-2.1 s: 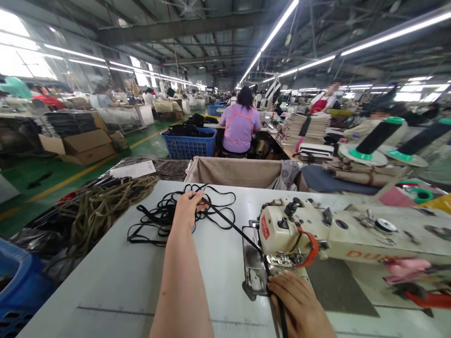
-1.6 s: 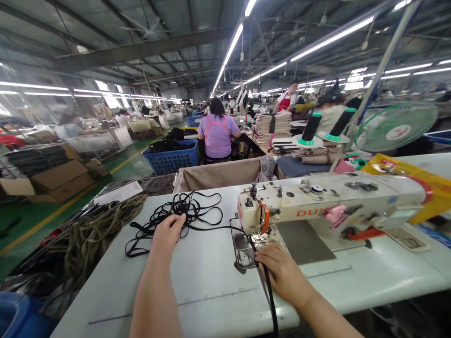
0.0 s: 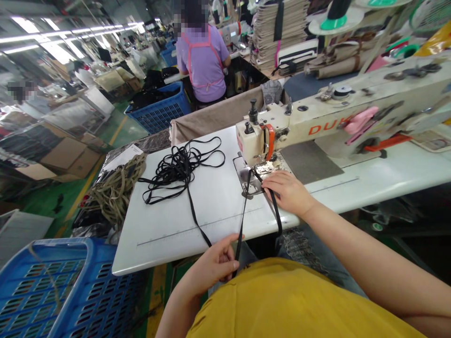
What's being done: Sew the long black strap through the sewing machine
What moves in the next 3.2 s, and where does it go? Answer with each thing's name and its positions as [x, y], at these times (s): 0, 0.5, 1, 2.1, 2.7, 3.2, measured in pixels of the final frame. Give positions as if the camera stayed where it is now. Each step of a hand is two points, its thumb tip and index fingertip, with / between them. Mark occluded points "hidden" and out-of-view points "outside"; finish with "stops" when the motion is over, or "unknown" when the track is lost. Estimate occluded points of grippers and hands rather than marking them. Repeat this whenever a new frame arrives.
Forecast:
left hand: [241, 264]/[241, 239] [243, 264]/[243, 240] [242, 266]/[243, 238] [245, 270]/[245, 227] [246, 271]/[247, 229] [191, 219]/[193, 214]

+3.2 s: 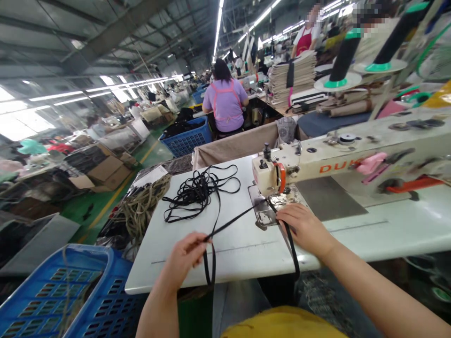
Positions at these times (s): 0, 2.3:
long black strap: [206, 195] [257, 183]
left hand: [205, 243]/[207, 239] [252, 174]/[252, 164]

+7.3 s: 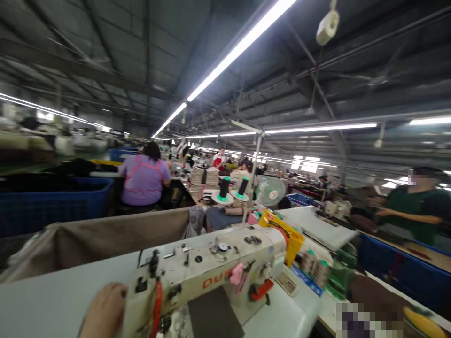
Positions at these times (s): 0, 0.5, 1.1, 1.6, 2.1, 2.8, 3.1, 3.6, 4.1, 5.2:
long black strap: hidden hidden [142, 321] outside outside [130, 332] [124, 332] [119, 334] [113, 335] [131, 337]

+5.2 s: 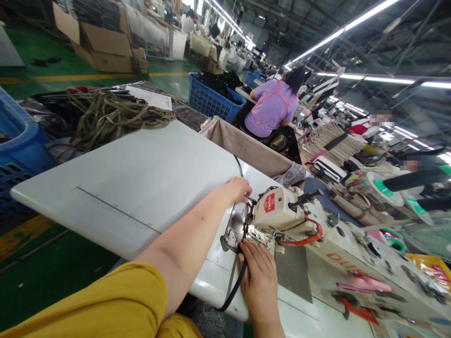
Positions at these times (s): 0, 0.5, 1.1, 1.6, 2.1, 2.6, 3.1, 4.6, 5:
long black strap: [246, 218] [246, 210] [245, 208] [243, 205] [241, 195] [249, 209] [243, 203] [237, 202] [235, 201]
left hand: [245, 202]/[247, 198] [245, 181]/[244, 180] [233, 162]/[233, 163] [222, 149]/[217, 152] [207, 145]/[204, 142] [246, 196]/[250, 189] [235, 168]/[235, 170] [195, 147]/[196, 145] [192, 140]/[195, 137]

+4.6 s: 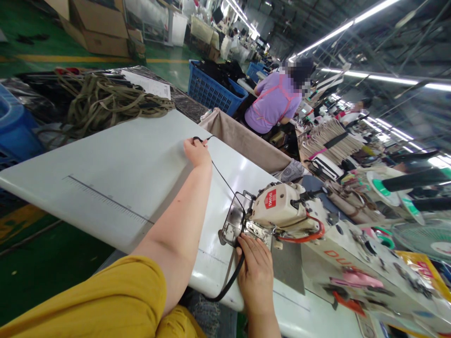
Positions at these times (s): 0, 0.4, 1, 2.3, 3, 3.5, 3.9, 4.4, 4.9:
long black strap: [236, 197] [234, 196] [227, 190] [242, 180] [234, 180] [231, 178] [228, 179] [227, 186] [214, 170]
left hand: [195, 140]/[196, 137] [193, 132]/[195, 129] [207, 141]/[202, 125] [235, 157]/[232, 161] [213, 140]/[212, 144] [194, 139]/[196, 138] [185, 138]/[186, 136] [209, 146]/[208, 135] [243, 182]/[242, 175]

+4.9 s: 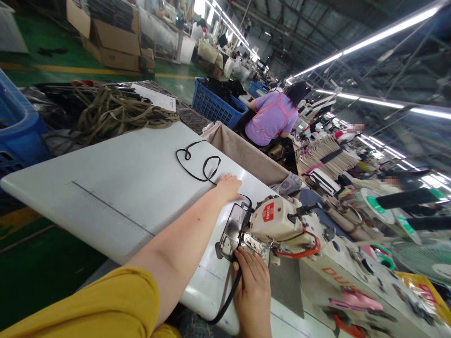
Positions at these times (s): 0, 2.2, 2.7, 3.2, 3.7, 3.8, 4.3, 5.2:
long black strap: [214, 180] [218, 191] [224, 193] [239, 191] [236, 190] [235, 189] [228, 185] [223, 193]
left hand: [242, 194]/[240, 187] [181, 147]/[184, 144] [227, 165]/[230, 161] [237, 182]/[234, 182] [229, 165]/[228, 168] [227, 162]/[225, 165] [212, 152]/[211, 156] [216, 159]/[219, 154]

